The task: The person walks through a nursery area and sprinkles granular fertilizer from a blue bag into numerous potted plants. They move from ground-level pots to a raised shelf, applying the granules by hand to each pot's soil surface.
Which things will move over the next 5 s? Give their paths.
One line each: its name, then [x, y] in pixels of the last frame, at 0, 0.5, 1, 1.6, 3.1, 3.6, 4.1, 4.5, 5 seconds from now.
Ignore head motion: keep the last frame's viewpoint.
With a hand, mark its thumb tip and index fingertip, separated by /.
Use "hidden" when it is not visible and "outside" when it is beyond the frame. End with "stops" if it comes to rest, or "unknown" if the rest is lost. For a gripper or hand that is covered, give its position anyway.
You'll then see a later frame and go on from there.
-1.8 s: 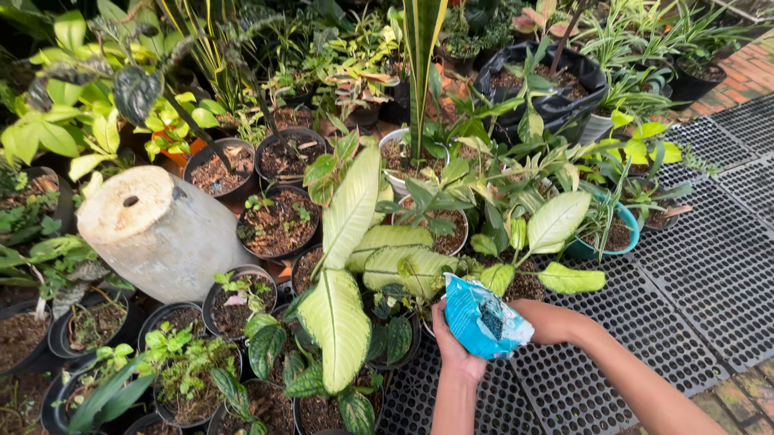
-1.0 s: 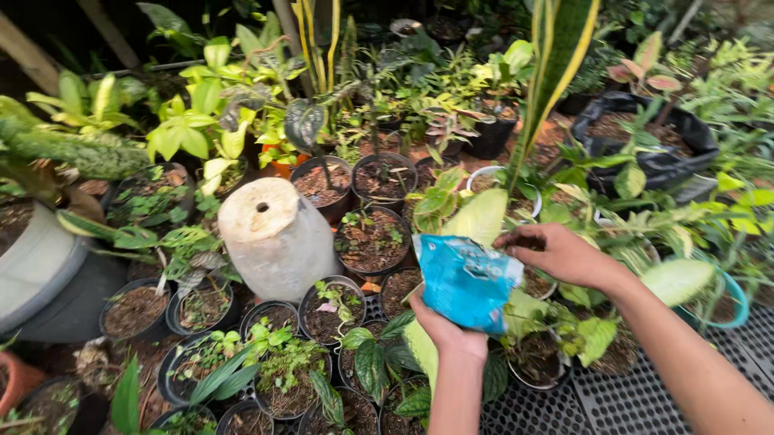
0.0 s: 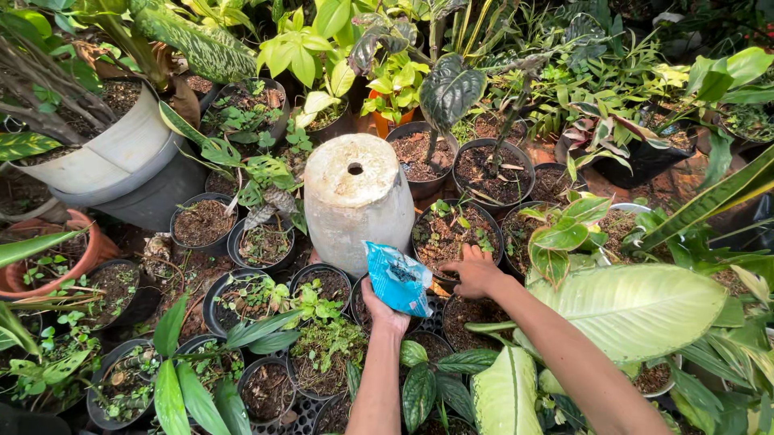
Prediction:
right hand: [458, 293]/[440, 269] [452, 293]/[444, 274] [455, 303]/[450, 274] [452, 263]/[449, 255] [449, 252]/[450, 244] [426, 288]/[421, 274] [427, 288]/[415, 274] [420, 292]/[415, 272] [438, 242]/[436, 240]

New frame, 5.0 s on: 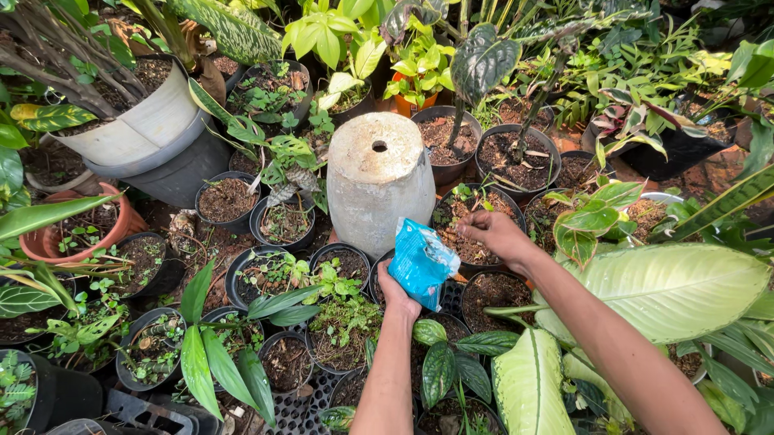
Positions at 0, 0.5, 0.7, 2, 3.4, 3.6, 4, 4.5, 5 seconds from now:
blue fertilizer bag: [421, 263] [415, 262] [413, 262] [404, 259] [500, 364] outside outside hidden hidden
left hand: [388, 258]/[409, 255] [378, 262]/[398, 256] [377, 261]/[398, 255] [368, 254]/[390, 248] [460, 279]/[489, 281] [524, 308]/[557, 315] outside unknown
right hand: [458, 230]/[455, 229] [467, 248]/[472, 248] [468, 255]/[472, 253] [470, 254]/[466, 256] [615, 348]/[594, 333] outside/[663, 416] unknown

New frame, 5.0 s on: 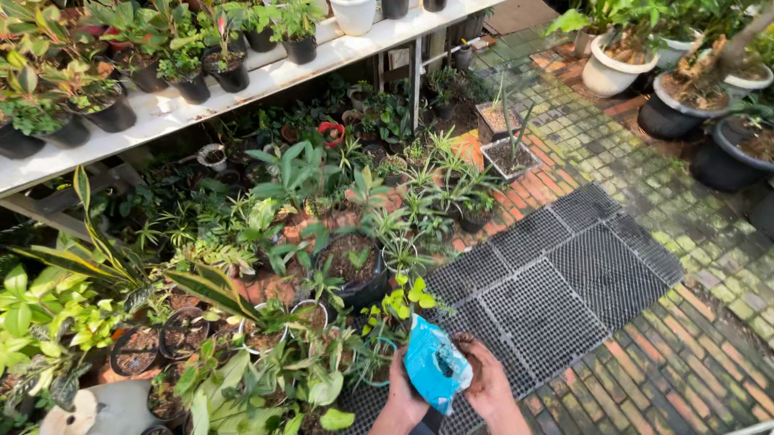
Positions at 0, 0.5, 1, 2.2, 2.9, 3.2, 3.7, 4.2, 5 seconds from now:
blue fertilizer bag: [435, 364] [482, 260] [503, 197] [405, 166] [376, 166] [345, 140] [342, 86] [343, 77] [348, 64]
left hand: [403, 344]/[430, 341] [453, 248]/[481, 245] [476, 197]/[493, 181] [387, 173]/[392, 158] [360, 174]/[361, 161] [326, 145]/[331, 132] [322, 87]/[333, 81] [325, 78]/[335, 72] [330, 61]/[340, 60]
right hand: [468, 345]/[459, 337] [515, 241]/[506, 238] [518, 170]/[514, 172] [452, 87]/[448, 87] [400, 70]/[396, 69] [369, 53]/[363, 54] [356, 34]/[353, 19] [358, 38]/[353, 25] [361, 36]/[355, 26]

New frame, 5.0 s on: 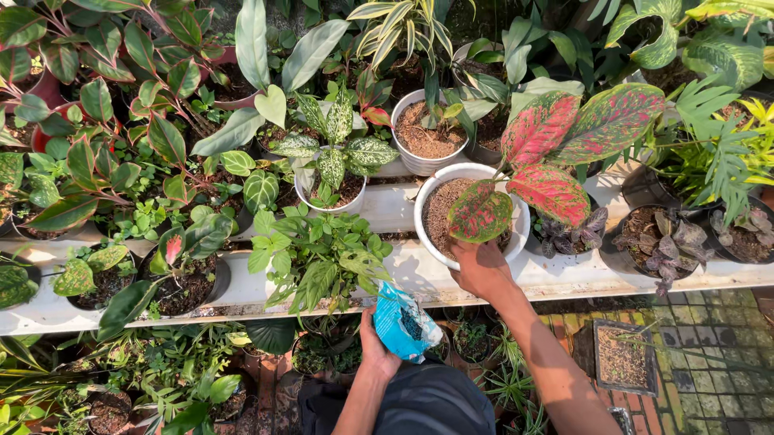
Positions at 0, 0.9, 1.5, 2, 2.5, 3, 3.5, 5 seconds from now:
blue fertilizer bag: [404, 323] [410, 320] [411, 321] [407, 323] [409, 325] [409, 323] [410, 313] [412, 295]
left hand: [374, 305]/[396, 300] [378, 303]/[405, 299] [375, 304]/[399, 298] [373, 307]/[399, 302] [381, 305]/[403, 301] [384, 304]/[407, 301] [379, 300]/[405, 295] [377, 289]/[402, 281]
right hand: [454, 272]/[451, 245] [453, 282]/[453, 249] [452, 263]/[459, 242] [430, 334]/[426, 320] [434, 328]/[424, 313] [425, 331]/[417, 308] [430, 318]/[432, 308] [446, 233]/[442, 222]

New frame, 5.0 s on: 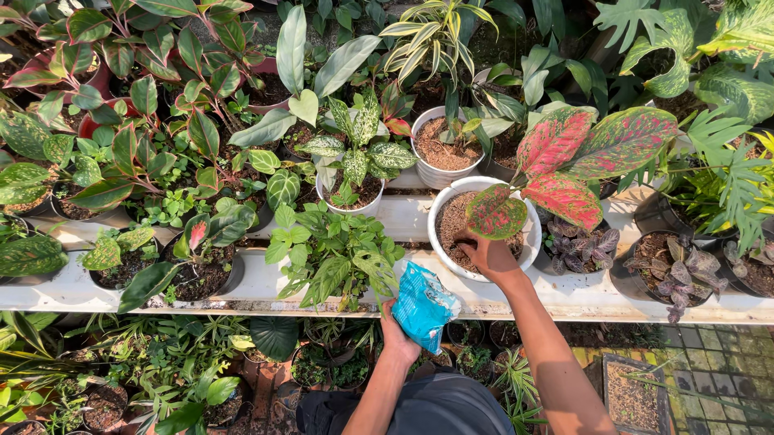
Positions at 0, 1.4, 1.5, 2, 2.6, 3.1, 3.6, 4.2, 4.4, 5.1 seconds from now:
blue fertilizer bag: [423, 307] [377, 349] [366, 353] [328, 363] [284, 352] [274, 348] [274, 345] [269, 346] [265, 349] [254, 355]
left hand: [389, 299]/[414, 294] [341, 346]/[365, 332] [334, 351]/[358, 334] [293, 364]/[313, 350] [251, 340]/[276, 334] [241, 326]/[268, 324] [246, 321]/[273, 323] [239, 325]/[267, 325] [236, 326]/[262, 326] [225, 332]/[250, 331]
right hand: [460, 247]/[457, 237] [410, 283]/[412, 269] [393, 295]/[394, 282] [326, 343]/[322, 327] [315, 330]/[330, 316] [316, 322]/[330, 331] [327, 316]/[327, 329] [309, 306]/[319, 305] [269, 338]/[277, 328] [243, 361]/[236, 349]

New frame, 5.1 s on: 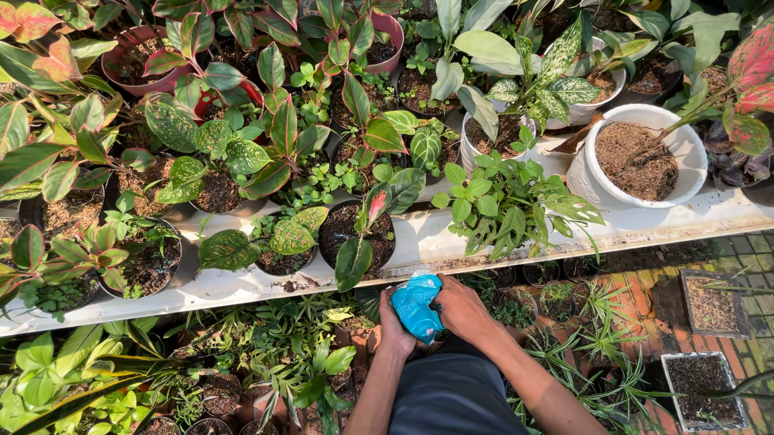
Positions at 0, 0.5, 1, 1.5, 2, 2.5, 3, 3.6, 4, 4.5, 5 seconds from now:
blue fertilizer bag: [418, 307] [425, 299] [439, 295] [434, 293] [423, 297] [418, 303] [384, 309] [363, 306] [364, 302] [366, 303] [372, 309]
left hand: [384, 290]/[404, 286] [387, 286]/[411, 283] [401, 280]/[425, 276] [396, 281]/[419, 276] [389, 283]/[417, 277] [383, 286]/[409, 282] [348, 299]/[368, 289] [330, 308]/[352, 293] [331, 306]/[353, 290] stops
right hand: [445, 309]/[431, 299] [447, 295]/[449, 285] [498, 240]/[496, 233] [497, 243]/[496, 243] [489, 262]/[493, 256] [474, 261]/[476, 240] [404, 285]/[379, 262] [385, 267]/[377, 257] [386, 282]/[366, 252] [380, 266]/[375, 251] [381, 313]/[367, 302]

